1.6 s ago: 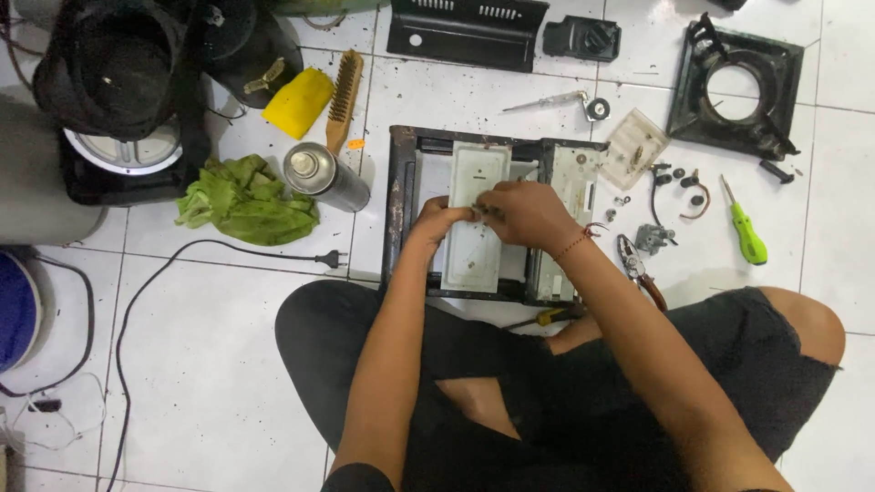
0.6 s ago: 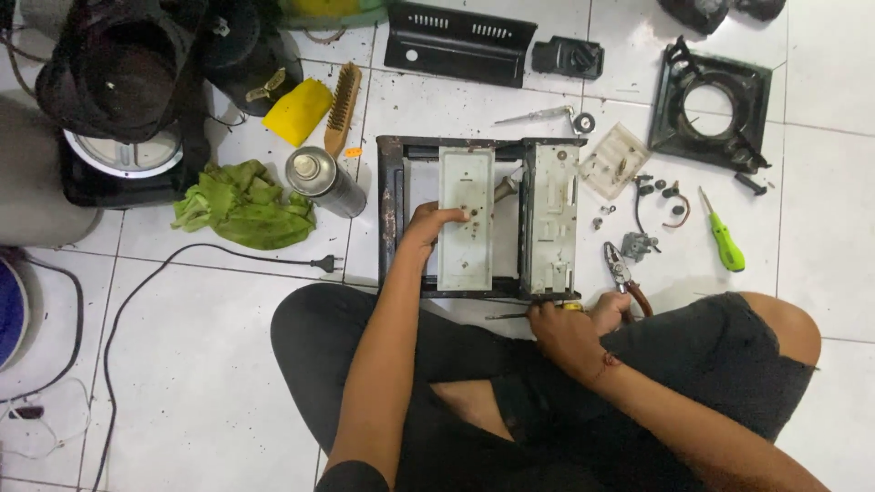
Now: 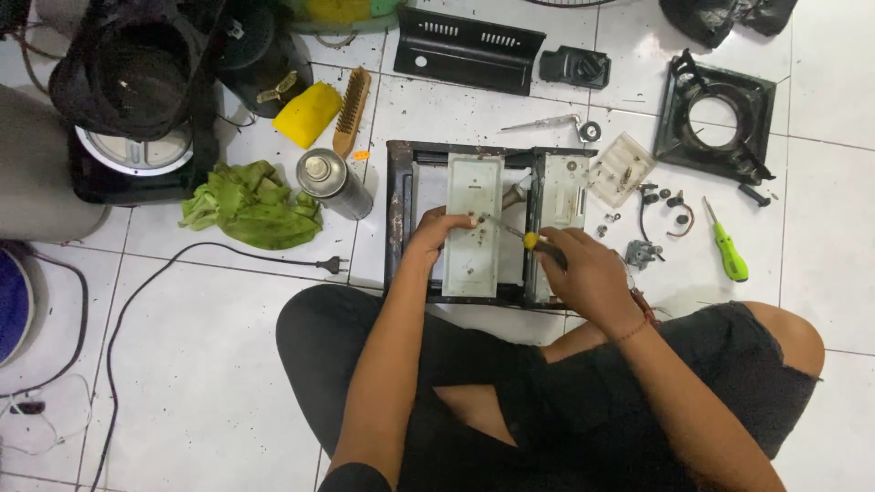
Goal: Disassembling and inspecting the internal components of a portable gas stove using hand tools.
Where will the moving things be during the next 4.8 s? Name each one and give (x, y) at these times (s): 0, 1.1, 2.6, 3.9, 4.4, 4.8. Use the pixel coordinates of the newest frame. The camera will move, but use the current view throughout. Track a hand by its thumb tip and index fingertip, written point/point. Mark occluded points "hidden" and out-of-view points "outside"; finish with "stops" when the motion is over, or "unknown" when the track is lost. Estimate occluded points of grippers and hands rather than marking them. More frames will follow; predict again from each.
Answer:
screwdriver with dark and yellow handle: (530, 241) hidden (482, 202) (458, 208) (477, 209) (466, 212)
right hand: (543, 257)/(541, 235) (517, 214)/(505, 215) (510, 204)/(502, 180) (512, 196)/(521, 210) (526, 197)/(532, 205) (505, 209)/(516, 208)

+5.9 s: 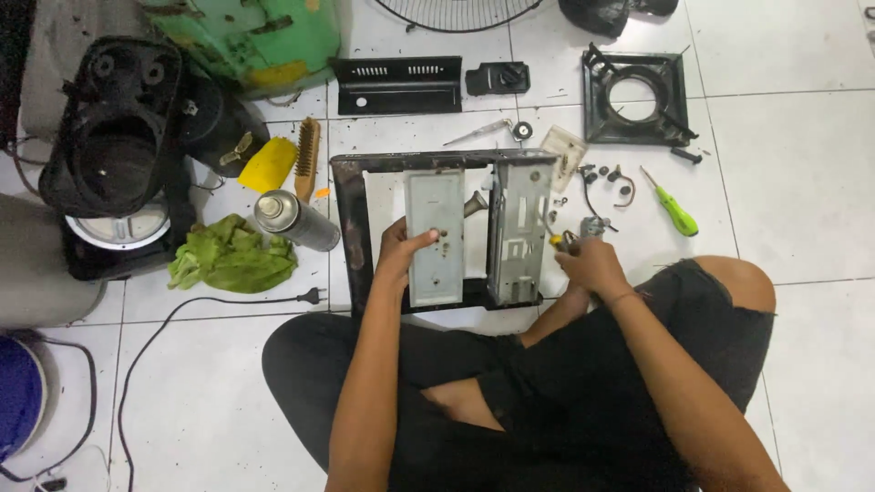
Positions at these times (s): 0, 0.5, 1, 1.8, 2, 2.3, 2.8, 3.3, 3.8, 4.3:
portable gas stove frame: (444, 232) (451, 221) (486, 263) (474, 237) (473, 258) (474, 256) (433, 218) (411, 210) stops
left hand: (441, 233)/(427, 221) (447, 254)/(430, 224) (457, 267)/(451, 234) (371, 267)/(413, 270) (370, 267)/(403, 272) (409, 288)/(415, 294) (407, 275)/(406, 279) (458, 283)/(451, 282) (473, 414)/(465, 372) (461, 270)/(454, 261)
right hand: (561, 258)/(569, 258) (616, 199)/(574, 213) (607, 244)/(594, 256) (576, 219)/(572, 229) (574, 246)/(577, 252) (573, 296)/(580, 289) (526, 277)/(520, 271) (509, 277)/(510, 282) (657, 310)/(659, 256) (634, 208)/(634, 197)

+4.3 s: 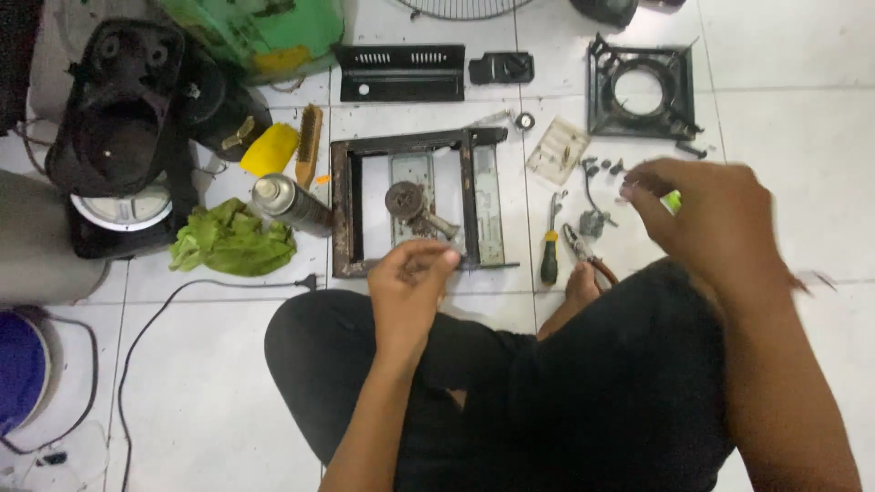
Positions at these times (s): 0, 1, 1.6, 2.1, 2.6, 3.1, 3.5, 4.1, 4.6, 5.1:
gray metal gas valve: (593, 223) (579, 224) (516, 237) (498, 251) (495, 235) (468, 230) (472, 231) (478, 226) (469, 229) (466, 221)
small brass valve pin: (566, 154) (566, 154) (566, 154) (566, 154) (541, 176) (515, 198) (493, 218) (500, 206) (491, 212) (486, 214)
left hand: (452, 257)/(446, 248) (496, 249)/(486, 245) (503, 212)/(505, 230) (493, 219)/(514, 225) (487, 224)/(498, 215) (444, 204)/(478, 211) (453, 205)/(479, 210) (468, 207)/(475, 206) (441, 212)/(485, 217) (455, 210)/(472, 222)
right hand: (633, 196)/(635, 185) (571, 213)/(586, 215) (512, 244)/(515, 227) (576, 147)/(577, 145) (569, 156)/(575, 155) (555, 144)/(549, 156) (500, 216)/(497, 209) (509, 195)/(502, 194) (499, 214)/(493, 202) (495, 216)/(488, 201)

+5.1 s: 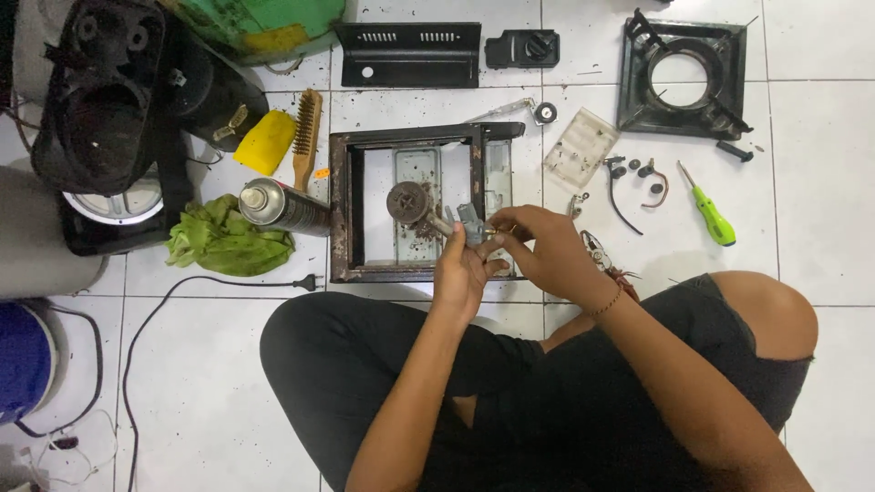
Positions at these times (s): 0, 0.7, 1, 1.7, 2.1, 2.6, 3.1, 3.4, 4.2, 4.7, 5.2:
left hand: (456, 222)/(475, 235) (479, 229)/(466, 220) (490, 231)/(475, 219) (483, 231)/(471, 215) (481, 231)/(472, 219) (484, 229)/(471, 209) (477, 229)/(472, 217) (475, 225)/(473, 215) (476, 224)/(465, 218) (472, 220)/(478, 234) (481, 227)/(471, 205)
right hand: (500, 238)/(492, 220) (501, 232)/(494, 219) (504, 225)/(501, 232) (504, 229)/(499, 222) (501, 224)/(502, 223) (504, 219)/(506, 253) (497, 233)/(501, 233) (494, 229)/(500, 237) (494, 221)/(499, 246) (491, 235)/(493, 235) (504, 230)/(492, 252)

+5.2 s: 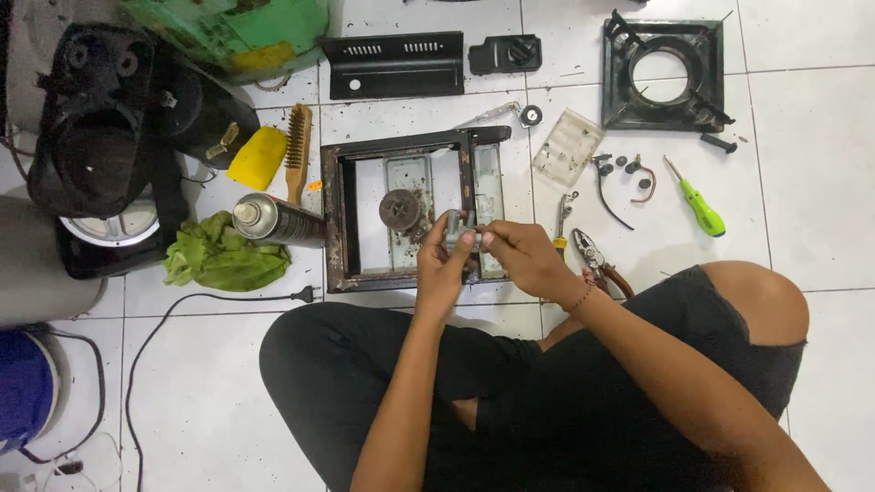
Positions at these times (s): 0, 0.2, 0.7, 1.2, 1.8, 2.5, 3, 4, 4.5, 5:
gray metal gas valve: (458, 230) (462, 229) (469, 237) (476, 250) (484, 242) (490, 241) (486, 246) (478, 241) (461, 230) (456, 234)
small metal nut: (567, 210) (567, 210) (567, 210) (567, 210) (567, 210) (563, 212) (555, 206) (535, 193) (480, 258) (472, 254)
left hand: (470, 232)/(460, 211) (478, 232)/(458, 208) (477, 248)/(482, 215) (502, 257)/(488, 220) (496, 255)/(486, 220) (480, 249)/(490, 220) (474, 232)/(477, 245) (470, 228)/(475, 228) (438, 225)/(492, 231) (428, 233)/(484, 230)
right hand: (493, 234)/(482, 256) (494, 231)/(487, 253) (496, 231)/(496, 255) (520, 196)/(524, 229) (578, 218)/(573, 203) (575, 213)/(567, 206) (578, 209)/(572, 202) (546, 192)/(539, 185) (493, 258)/(489, 250) (480, 260)/(482, 252)

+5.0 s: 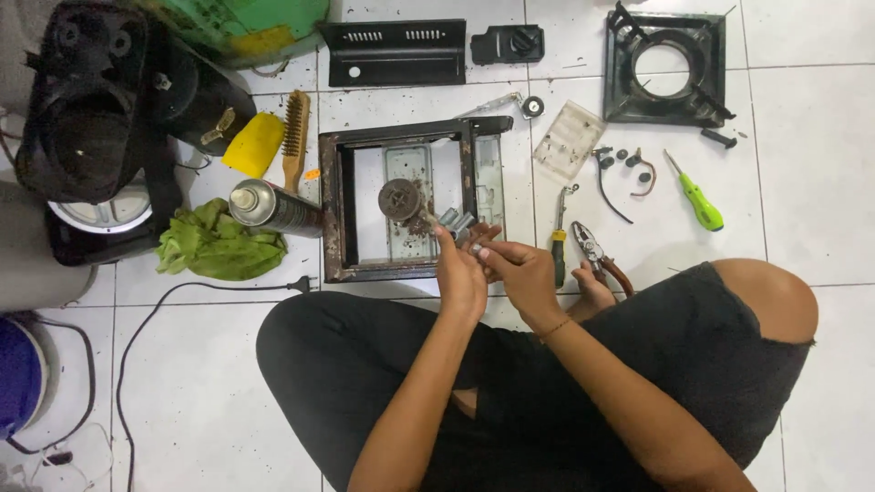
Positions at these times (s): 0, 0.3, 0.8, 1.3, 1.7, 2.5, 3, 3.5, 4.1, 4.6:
gray metal gas valve: (458, 227) (460, 229) (458, 228) (477, 240) (482, 242) (485, 242) (493, 239) (494, 233) (508, 243) (458, 219)
small metal nut: (476, 247) (475, 247) (473, 247) (484, 245) (487, 247) (485, 250) (490, 252) (496, 249) hidden hidden
left hand: (430, 226)/(486, 223) (436, 225)/(483, 221) (429, 221)/(471, 228) (468, 227)/(476, 231) (473, 230)/(480, 238) (471, 228)/(481, 237) (480, 229)/(485, 220) (489, 237)/(492, 217) (514, 251)/(513, 225) (460, 225)/(457, 208)
right hand: (481, 253)/(483, 245) (481, 249)/(483, 245) (486, 258)/(484, 251) (499, 245)/(494, 236) (494, 252)/(491, 244) (512, 240)/(507, 231) (521, 232)/(514, 219) (517, 233)/(512, 221) (519, 239)/(510, 242) (511, 237)/(498, 230)

